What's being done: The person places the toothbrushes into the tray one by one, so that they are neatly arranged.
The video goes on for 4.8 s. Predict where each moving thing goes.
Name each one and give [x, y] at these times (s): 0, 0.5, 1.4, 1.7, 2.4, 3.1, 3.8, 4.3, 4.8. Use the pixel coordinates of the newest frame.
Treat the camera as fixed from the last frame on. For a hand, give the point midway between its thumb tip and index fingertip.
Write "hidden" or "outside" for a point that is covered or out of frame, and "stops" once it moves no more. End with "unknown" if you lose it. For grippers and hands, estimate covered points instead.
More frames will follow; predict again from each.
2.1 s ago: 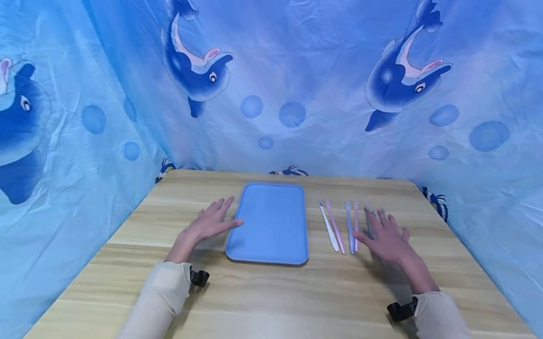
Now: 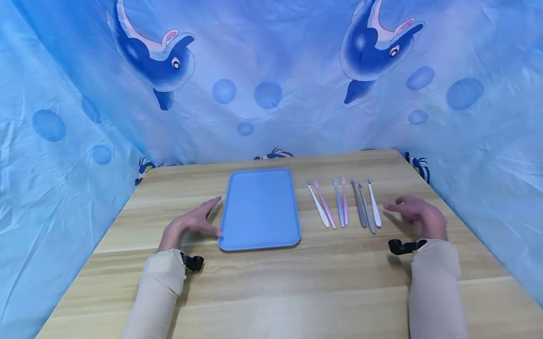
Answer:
right hand: [389, 209] [387, 208] [384, 205] [384, 204] [379, 205] [373, 204] stops

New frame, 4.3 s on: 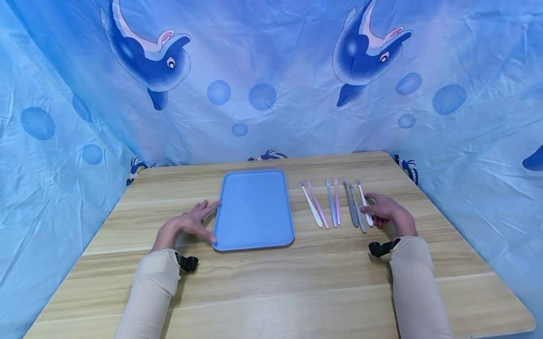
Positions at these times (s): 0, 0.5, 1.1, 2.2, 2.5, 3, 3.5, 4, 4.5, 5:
white toothbrush: [366, 203] [365, 203] [365, 203] [363, 196] [360, 194] [357, 191] [352, 188] [349, 187] [333, 186] [324, 187]
right hand: [360, 204] [361, 202] [360, 205] [359, 197] [356, 195] [353, 191] [349, 188] [345, 186] [329, 185] [320, 185]

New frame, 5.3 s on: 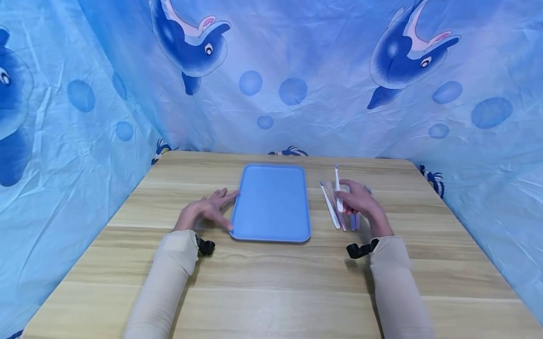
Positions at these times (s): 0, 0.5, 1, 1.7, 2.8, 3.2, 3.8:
white toothbrush: [338, 188] [328, 187] [317, 188] [299, 188] [277, 189] [265, 192] [253, 198]
right hand: [334, 187] [323, 186] [313, 185] [293, 185] [270, 188] [257, 190] [246, 196]

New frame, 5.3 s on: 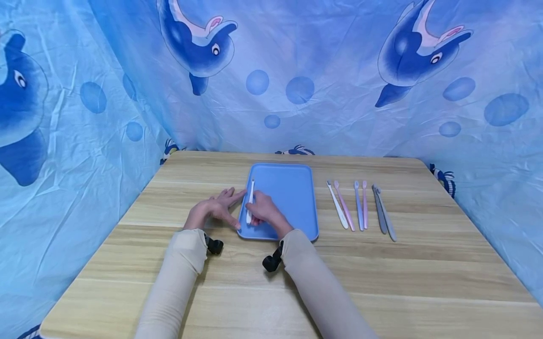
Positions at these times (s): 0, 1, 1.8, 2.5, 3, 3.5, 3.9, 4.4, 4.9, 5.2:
right hand: [242, 203] [242, 206] [245, 201] [268, 182] [293, 176] [320, 171] [341, 172] [366, 173] [386, 179] [389, 187]

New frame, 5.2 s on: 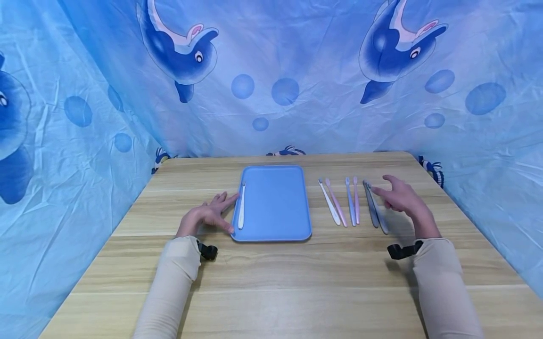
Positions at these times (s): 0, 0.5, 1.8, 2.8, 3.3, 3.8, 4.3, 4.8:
light gray toothbrush: [378, 210] [378, 210] [384, 208] [386, 205] [379, 197] [368, 192] [348, 188] [334, 187]
right hand: [376, 182] [374, 196] [381, 202] [381, 199] [374, 190] [364, 184] [344, 181] [329, 180]

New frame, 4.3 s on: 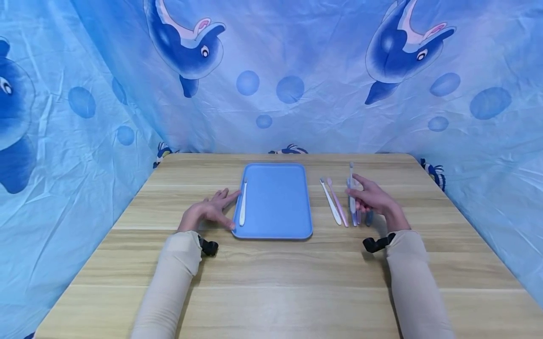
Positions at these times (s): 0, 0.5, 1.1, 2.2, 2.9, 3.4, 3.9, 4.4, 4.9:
light gray toothbrush: [351, 188] [337, 187] [322, 188] [296, 192] [282, 195] [272, 198] [266, 200] [261, 202] [258, 204]
right hand: [347, 181] [332, 180] [315, 180] [289, 184] [274, 188] [263, 192] [257, 194] [253, 196] [248, 198]

